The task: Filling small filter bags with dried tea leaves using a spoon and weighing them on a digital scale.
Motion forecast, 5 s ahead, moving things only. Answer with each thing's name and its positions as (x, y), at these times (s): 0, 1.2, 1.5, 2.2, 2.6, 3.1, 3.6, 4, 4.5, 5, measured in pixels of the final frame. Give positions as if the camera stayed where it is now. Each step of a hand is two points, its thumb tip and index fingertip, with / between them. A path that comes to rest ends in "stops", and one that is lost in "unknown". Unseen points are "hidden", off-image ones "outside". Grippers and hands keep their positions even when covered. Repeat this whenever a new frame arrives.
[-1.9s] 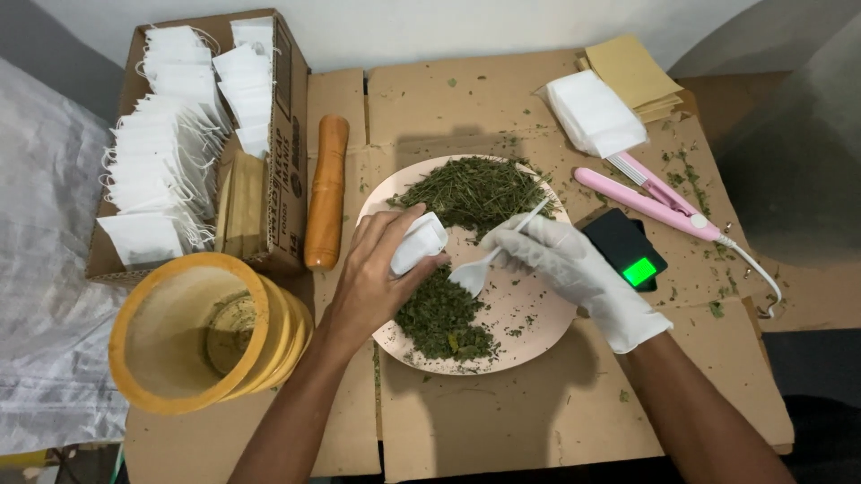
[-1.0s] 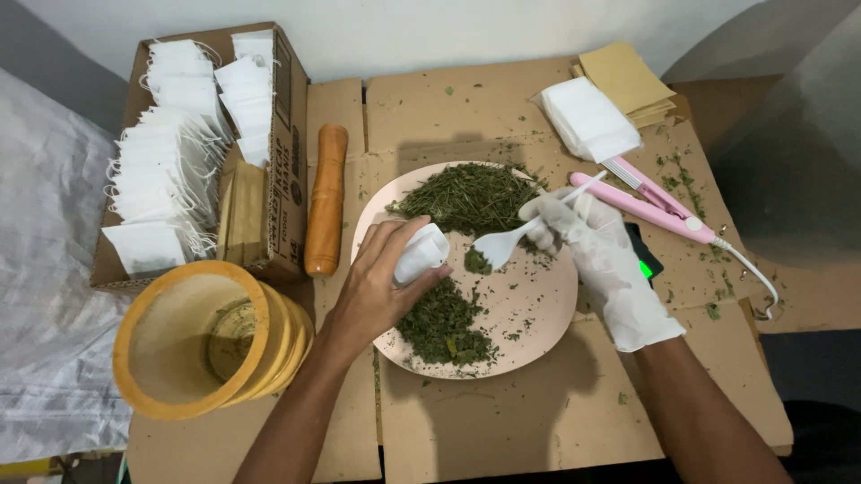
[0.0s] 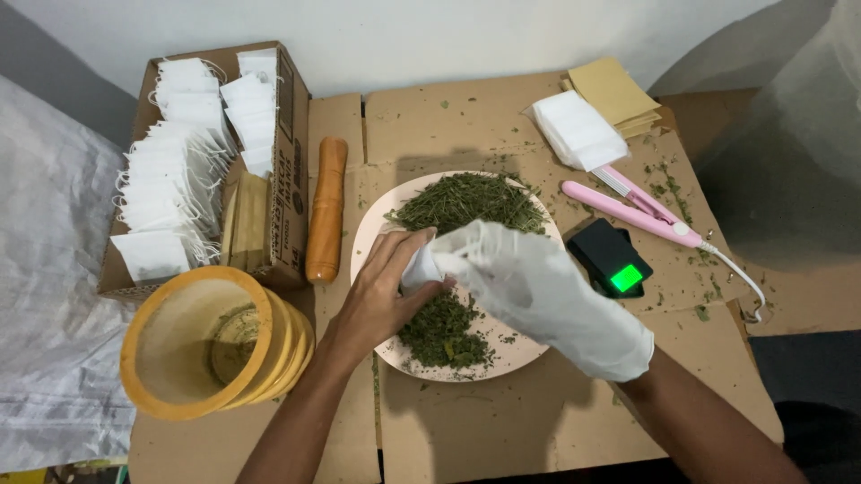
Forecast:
white plastic spoon: (457, 251) (522, 282) (491, 289) (518, 241) (491, 223) (460, 252) (485, 262) (488, 267) (505, 251) (505, 247)
right hand: (460, 236)/(455, 238) (516, 255)/(520, 271) (491, 263)/(492, 282) (528, 210)/(515, 223) (495, 201)/(488, 216) (461, 243)/(456, 251) (492, 243)/(481, 259) (496, 246)/(483, 262) (516, 225)/(508, 234) (515, 222)/(503, 233)

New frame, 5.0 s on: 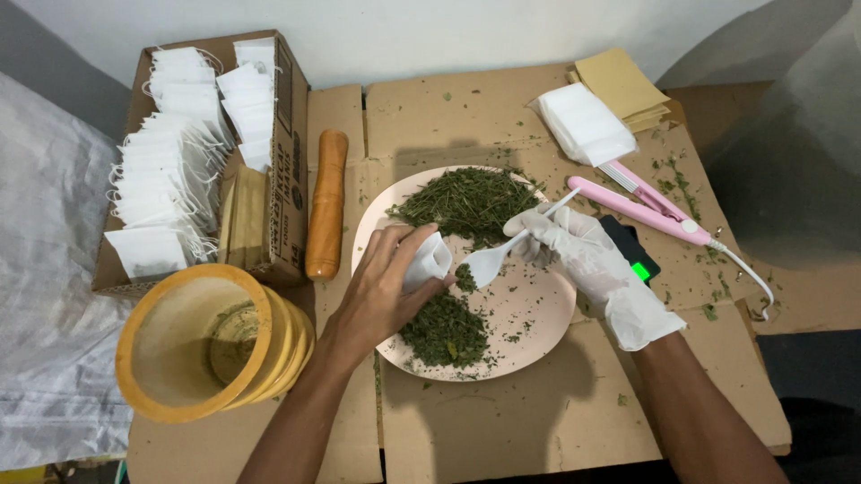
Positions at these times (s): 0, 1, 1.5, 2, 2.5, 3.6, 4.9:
white plastic spoon: (513, 242) (519, 237) (512, 245) (504, 226) (461, 238) (518, 230) (507, 253)
right hand: (524, 217)/(510, 228) (536, 212)/(518, 220) (525, 220)/(511, 231) (520, 201)/(503, 213) (466, 232)/(452, 239) (526, 217)/(518, 222) (517, 233)/(506, 248)

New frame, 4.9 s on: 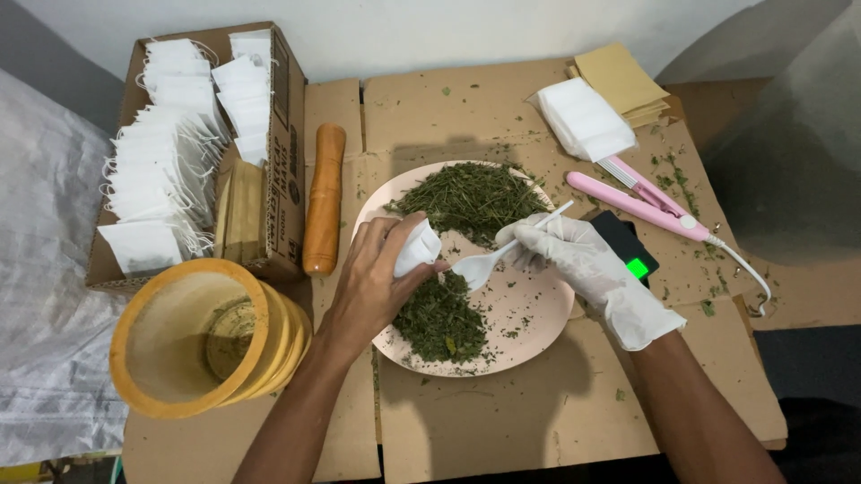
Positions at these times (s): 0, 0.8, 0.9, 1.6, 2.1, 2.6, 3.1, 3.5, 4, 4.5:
white plastic spoon: (506, 249) (500, 219) (491, 214) (516, 227) (504, 239) (509, 237) (517, 225) (495, 261) (499, 255) (506, 245)
right hand: (516, 229)/(504, 243) (510, 201)/(498, 205) (486, 193)/(482, 201) (514, 207)/(511, 212) (514, 223)/(500, 225) (506, 221)/(497, 231) (524, 213)/(515, 215) (499, 249)/(483, 253) (508, 234)/(491, 250) (521, 223)/(502, 229)

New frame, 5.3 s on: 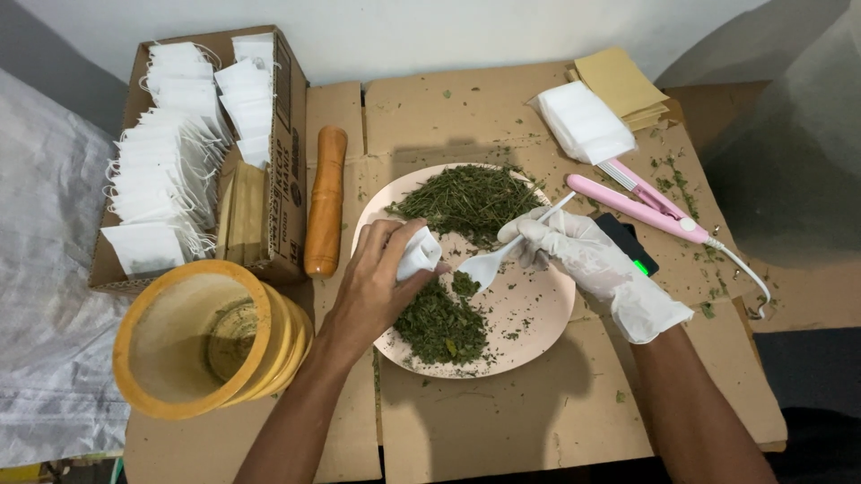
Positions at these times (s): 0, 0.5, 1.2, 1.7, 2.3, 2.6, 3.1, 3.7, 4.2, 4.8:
white plastic spoon: (509, 247) (513, 243) (454, 248) (477, 257) (501, 288) (504, 310) stops
white filter bag: (418, 253) (420, 254) (428, 263) (419, 263) (416, 260) (417, 259) (425, 260) (458, 250) (469, 263) (465, 258)
left hand: (438, 272)/(425, 226) (435, 273)/(425, 226) (450, 282)/(438, 231) (453, 278)/(429, 238) (449, 274)/(421, 234) (449, 277)/(420, 235) (456, 297)/(429, 231) (431, 255)/(430, 241) (442, 262)/(442, 248) (441, 261)/(444, 257)
right hand: (524, 223)/(507, 226) (532, 219)/(514, 225) (456, 247)/(448, 240) (484, 241)/(484, 232) (495, 317)/(501, 286) (514, 341)/(525, 295) (449, 256)/(449, 247) (445, 271)/(456, 248) (419, 287)/(430, 262) (472, 261)/(475, 247)

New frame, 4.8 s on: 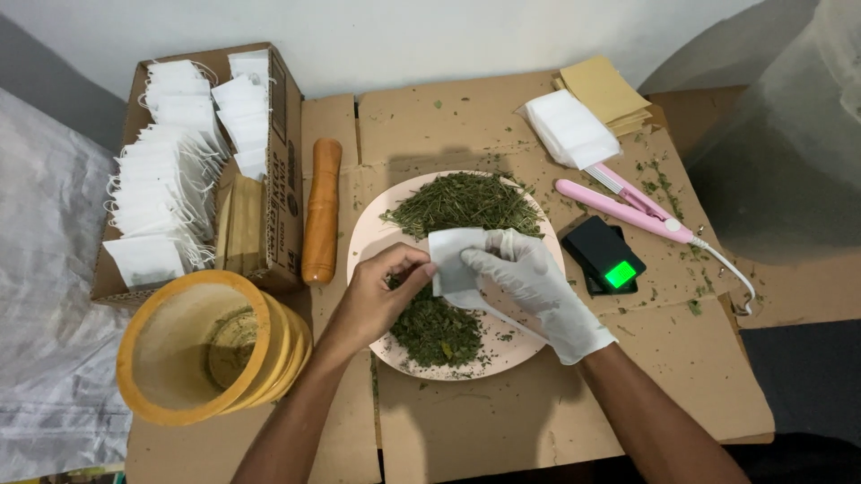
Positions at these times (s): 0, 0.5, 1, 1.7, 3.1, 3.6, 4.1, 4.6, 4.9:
left hand: (432, 265)/(435, 261) (434, 271)/(437, 267) (437, 273)/(441, 269) (428, 262)/(431, 261) (438, 278)/(438, 278) (441, 281)/(441, 278) (434, 276)/(433, 273) (426, 274)/(424, 282) (446, 286)/(444, 291)
right hand: (463, 264)/(466, 250) (463, 258)/(470, 247) (465, 258)/(469, 251) (407, 297)/(425, 262) (432, 289)/(443, 252) (415, 287)/(440, 276) (438, 281)/(445, 281) (429, 288)/(439, 249) (461, 248)/(467, 234)

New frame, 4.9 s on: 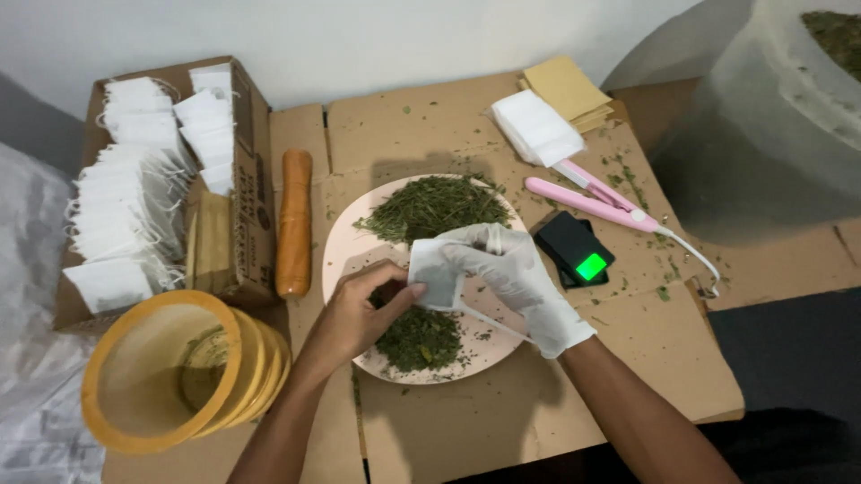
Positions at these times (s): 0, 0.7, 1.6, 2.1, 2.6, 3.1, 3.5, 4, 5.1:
white filter bag: (436, 274) (566, 230) (566, 230) (567, 230) (563, 225) (488, 223) (359, 187) (186, 140) (205, 147)
left hand: (419, 289)/(418, 295) (404, 280)/(403, 292) (398, 282)/(399, 287) (395, 280)/(395, 286) (387, 258)/(386, 266) (477, 223)/(472, 214) (358, 196)/(334, 192) (186, 158)/(172, 148) (181, 151)/(182, 156)
right hand: (432, 251)/(438, 236) (624, 208)/(644, 195) (608, 216)/(620, 219) (597, 219)/(607, 211) (585, 202)/(588, 190) (512, 186)/(513, 170) (388, 192)/(396, 132) (175, 116)/(196, 121) (189, 148)/(224, 139)

